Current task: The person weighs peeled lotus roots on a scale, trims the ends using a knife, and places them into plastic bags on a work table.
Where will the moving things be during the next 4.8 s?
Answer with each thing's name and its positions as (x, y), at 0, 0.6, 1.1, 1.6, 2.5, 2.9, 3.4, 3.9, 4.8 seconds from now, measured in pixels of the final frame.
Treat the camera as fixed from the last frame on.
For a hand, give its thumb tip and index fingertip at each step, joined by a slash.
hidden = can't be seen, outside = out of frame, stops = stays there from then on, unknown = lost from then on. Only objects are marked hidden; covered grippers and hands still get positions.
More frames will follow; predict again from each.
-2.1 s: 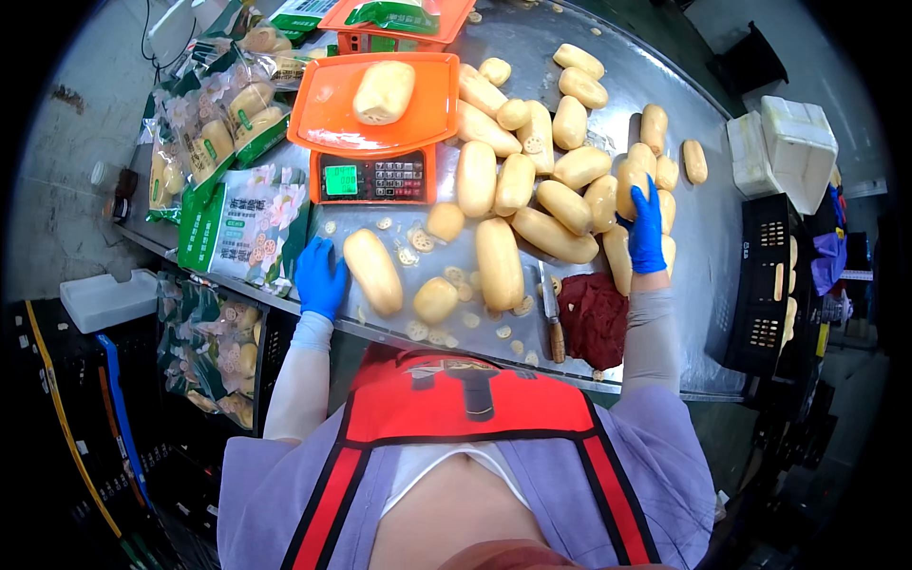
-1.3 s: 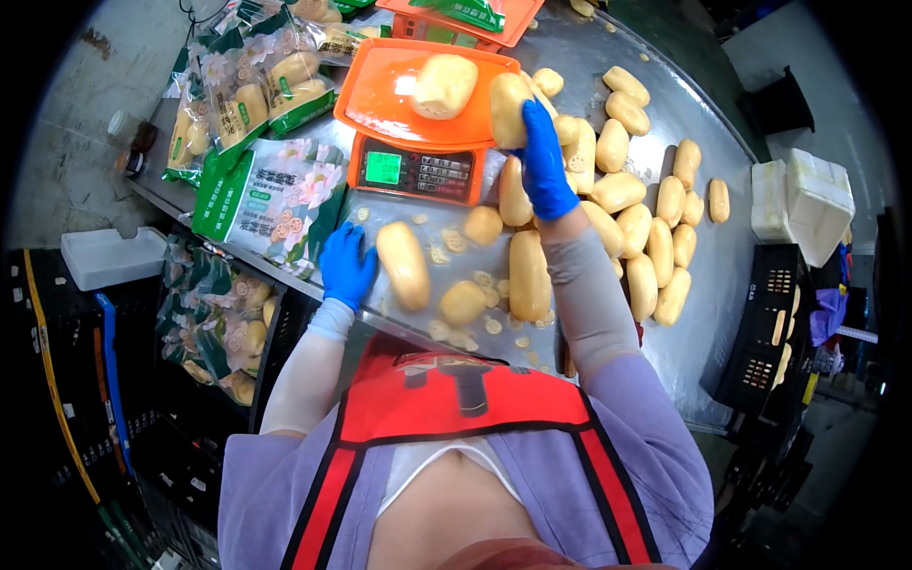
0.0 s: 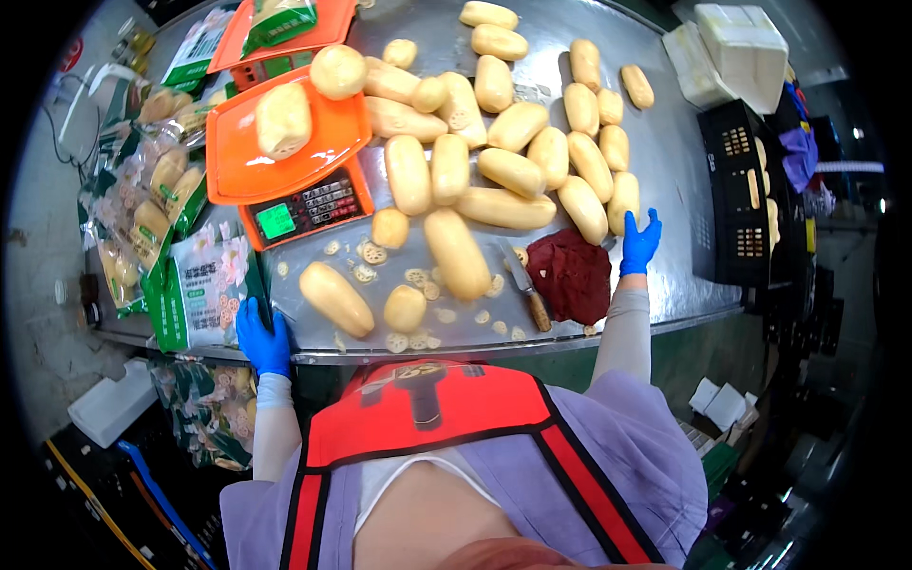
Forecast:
plump peeled lotus root: (614, 147) (614, 147) (614, 147) (610, 126) (427, 257) (363, 243) (348, 249) (309, 284) (250, 304)
oblong peeled lotus root: (512, 171) (512, 171) (512, 171) (512, 171) (512, 171) (509, 171) (502, 174) (428, 203) (314, 279)
right hand: (626, 212)/(649, 208) (613, 197)/(639, 185) (615, 152)/(634, 144) (602, 141)/(625, 124) (454, 232)/(434, 234) (511, 185)/(530, 150) (537, 174)/(503, 167) (465, 198)/(428, 203) (308, 306)/(299, 254)

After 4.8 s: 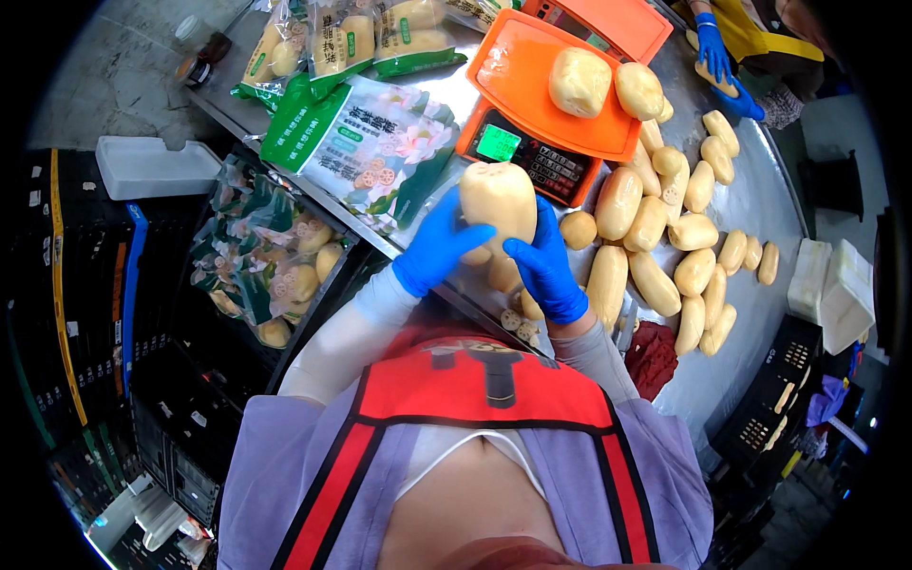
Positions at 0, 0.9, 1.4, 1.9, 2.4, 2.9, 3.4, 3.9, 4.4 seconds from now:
plump peeled lotus root: (497, 204) (444, 185) (423, 194) (492, 169) (494, 158) (413, 191) (387, 145) (386, 133) (393, 123)
green printed plastic bag: (365, 150) (365, 150) (365, 150) (365, 150) (362, 141) (359, 141) (358, 144) (397, 156) (405, 152)
left hand: (488, 229)/(481, 179) (411, 217)/(399, 173) (401, 178)/(398, 167) (408, 211)/(401, 193) (383, 190)/(376, 190) (380, 184)/(376, 182) (454, 222)/(447, 215) (354, 181)/(355, 181) (374, 179)/(378, 180)
right hand: (510, 243)/(519, 192) (465, 200)/(456, 165) (422, 230)/(452, 167) (525, 176)/(494, 168) (516, 181)/(501, 157) (424, 194)/(422, 178) (411, 178)/(401, 159) (402, 162)/(394, 145) (428, 140)/(408, 139)

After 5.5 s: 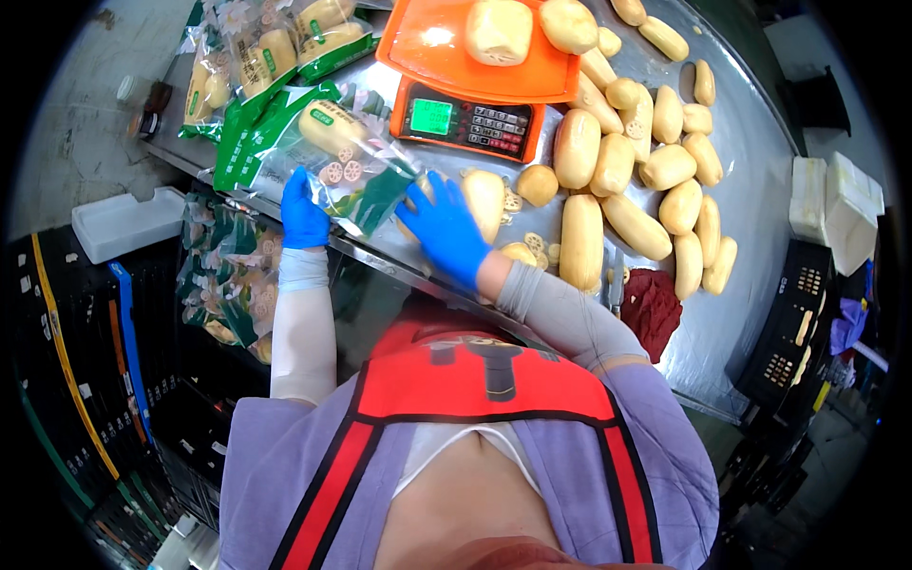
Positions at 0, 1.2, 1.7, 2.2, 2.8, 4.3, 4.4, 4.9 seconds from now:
tapered peeled lotus root: (426, 191) (504, 171) (509, 201) (533, 228) (576, 217) (461, 169) (451, 175) (434, 193)
left hand: (299, 171)/(310, 164) (419, 201)/(385, 149) (469, 208)/(462, 162) (489, 214)/(490, 197) (524, 214)/(532, 197) (377, 185)/(389, 197) (375, 185)/(384, 196) (352, 184)/(364, 194)
right hand: (422, 226)/(406, 205) (530, 166)/(520, 148) (562, 191)/(524, 179) (563, 213)/(534, 227) (600, 218)/(576, 216) (473, 193)/(471, 170) (460, 191)/(461, 177) (443, 203)/(450, 188)

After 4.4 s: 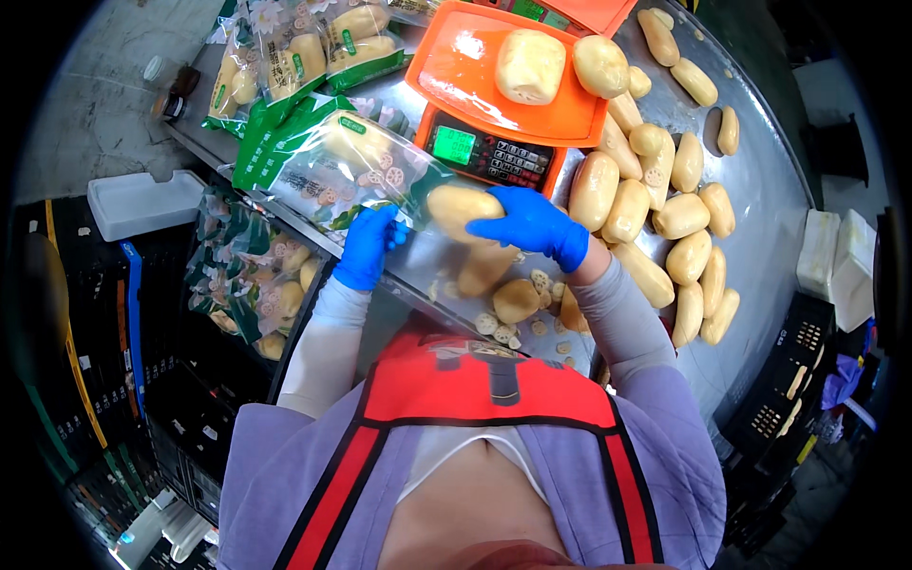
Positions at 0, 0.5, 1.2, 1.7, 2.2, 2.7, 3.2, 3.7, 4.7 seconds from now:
plump peeled lotus root: (358, 140) (354, 137) (330, 151) (311, 161) (301, 167) (288, 148) (175, 345) hidden hidden
tapered peeled lotus root: (465, 212) (449, 227) (373, 204) (328, 199) (299, 201) (274, 178) (176, 361) hidden hidden
green printed plastic bag: (351, 167) (348, 165) (328, 172) (327, 188) (331, 191) (273, 155) (166, 357) (241, 356) hidden
left hand: (390, 207)/(398, 218) (367, 204)/(378, 215) (354, 235)/(363, 248) (364, 237)/(369, 256) (378, 248)/(382, 251) (265, 171)/(255, 151) (160, 372)/(160, 368) (251, 339)/(248, 341) (312, 219)/(309, 204)
right hand: (473, 228)/(475, 211) (455, 235)/(463, 218) (396, 229)/(392, 225) (352, 220)/(346, 198) (349, 203)/(345, 194) (362, 227)/(343, 214) (517, 227)/(501, 218) (502, 240)/(485, 231) (707, 326)/(715, 326)

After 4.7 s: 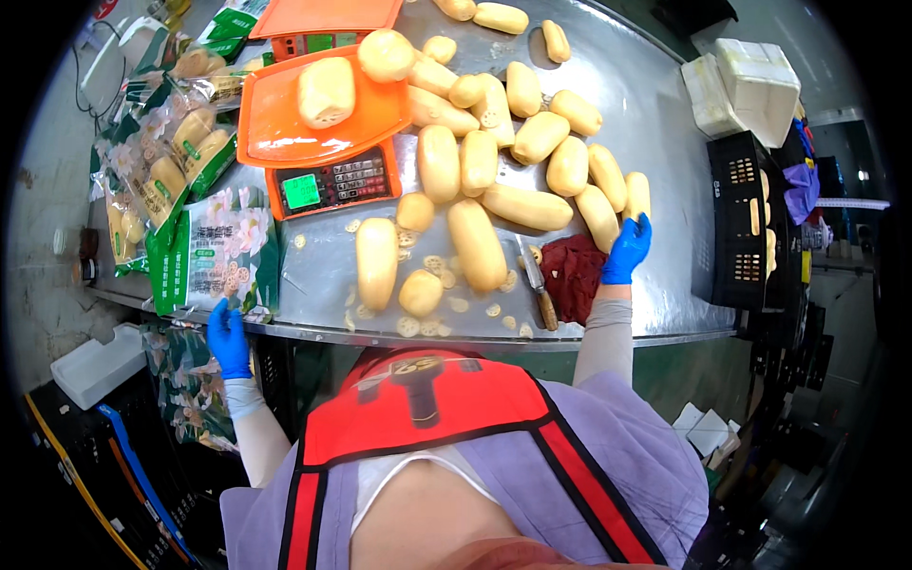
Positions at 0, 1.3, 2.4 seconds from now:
slender peeled lotus root: (598, 218) (589, 220) (477, 250)
wooden-handled knife: (537, 284) (537, 284) (547, 255)
left hand: (231, 313)/(224, 302) (332, 259)/(326, 240) (489, 279)/(477, 226)
right hand: (627, 219)/(636, 215) (578, 243)/(609, 220) (543, 306)/(545, 278)

